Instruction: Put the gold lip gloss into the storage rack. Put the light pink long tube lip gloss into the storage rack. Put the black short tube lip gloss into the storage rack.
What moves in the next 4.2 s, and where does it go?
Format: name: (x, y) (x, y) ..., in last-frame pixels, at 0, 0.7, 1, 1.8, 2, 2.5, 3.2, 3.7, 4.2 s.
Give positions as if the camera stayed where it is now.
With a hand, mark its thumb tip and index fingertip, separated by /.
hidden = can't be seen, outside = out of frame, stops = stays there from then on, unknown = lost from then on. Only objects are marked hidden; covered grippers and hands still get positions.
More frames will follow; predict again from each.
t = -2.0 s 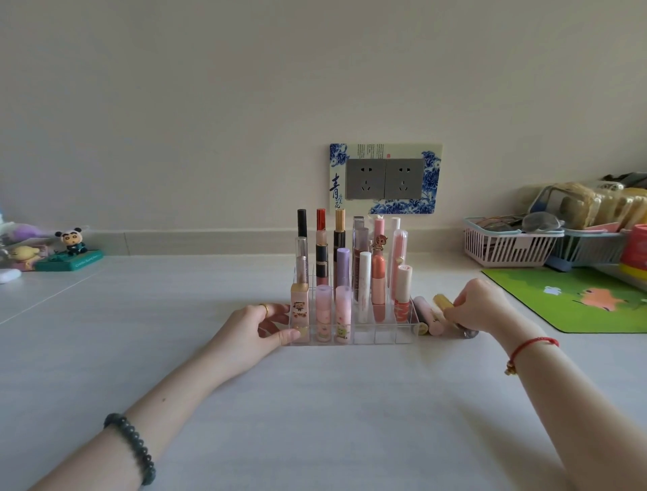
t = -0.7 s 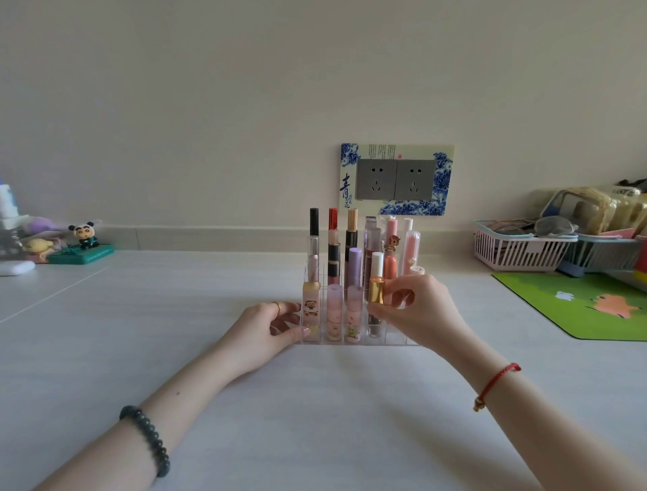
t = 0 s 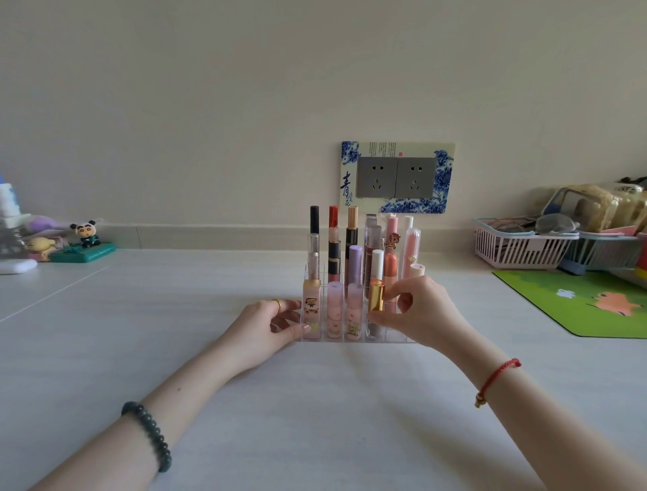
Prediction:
light pink lip gloss tube: hidden (439, 315) (440, 314) (406, 279) (401, 291) (399, 302) (396, 311) stops
right hand: (365, 312)/(375, 302) (432, 294)/(443, 302) (435, 297)/(452, 323) (401, 278)/(404, 274) (395, 288)/(400, 290) (392, 295)/(398, 300) (385, 313)/(397, 306) (435, 254)/(436, 263) (418, 297)/(428, 311)

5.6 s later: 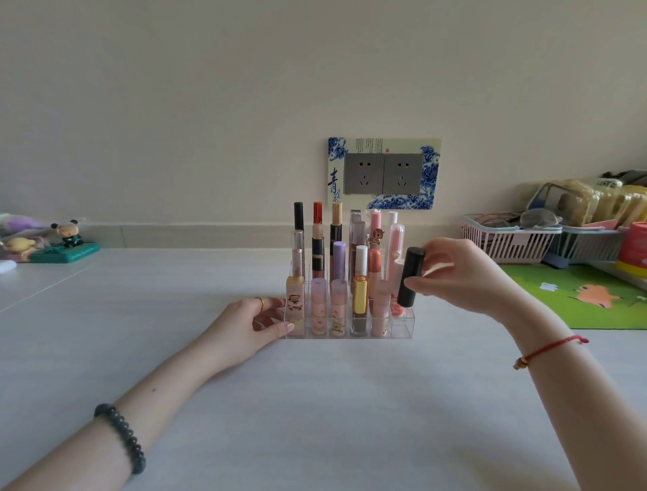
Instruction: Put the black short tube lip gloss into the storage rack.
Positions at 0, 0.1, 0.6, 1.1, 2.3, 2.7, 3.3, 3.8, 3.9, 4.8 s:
black short lip gloss tube: (410, 277) (407, 283) (402, 304) stops
right hand: (407, 282)/(407, 264) (404, 287)/(405, 270) (394, 300)/(403, 295) (399, 289)/(408, 281) (371, 254)/(373, 253) (372, 254)/(374, 255) (371, 256)/(373, 251) (382, 238)/(384, 239) (392, 232)/(391, 232) (353, 241)/(363, 246)

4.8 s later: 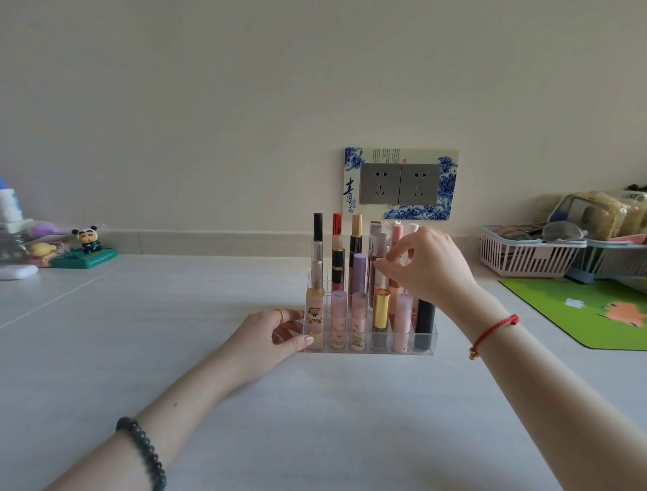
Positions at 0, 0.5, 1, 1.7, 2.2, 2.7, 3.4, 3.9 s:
left hand: (312, 333)/(312, 316) (313, 333)/(312, 315) (312, 333)/(313, 318) (314, 315)/(310, 302) (316, 316)/(316, 312) (317, 314)/(316, 311) (317, 314)/(314, 309) (316, 316)/(312, 308)
right hand: (375, 253)/(384, 259) (373, 253)/(379, 258) (372, 252)/(379, 258) (424, 307)/(428, 290) (417, 328)/(423, 318) (417, 327)/(422, 321) (417, 323)/(426, 309) (404, 311)/(400, 294)

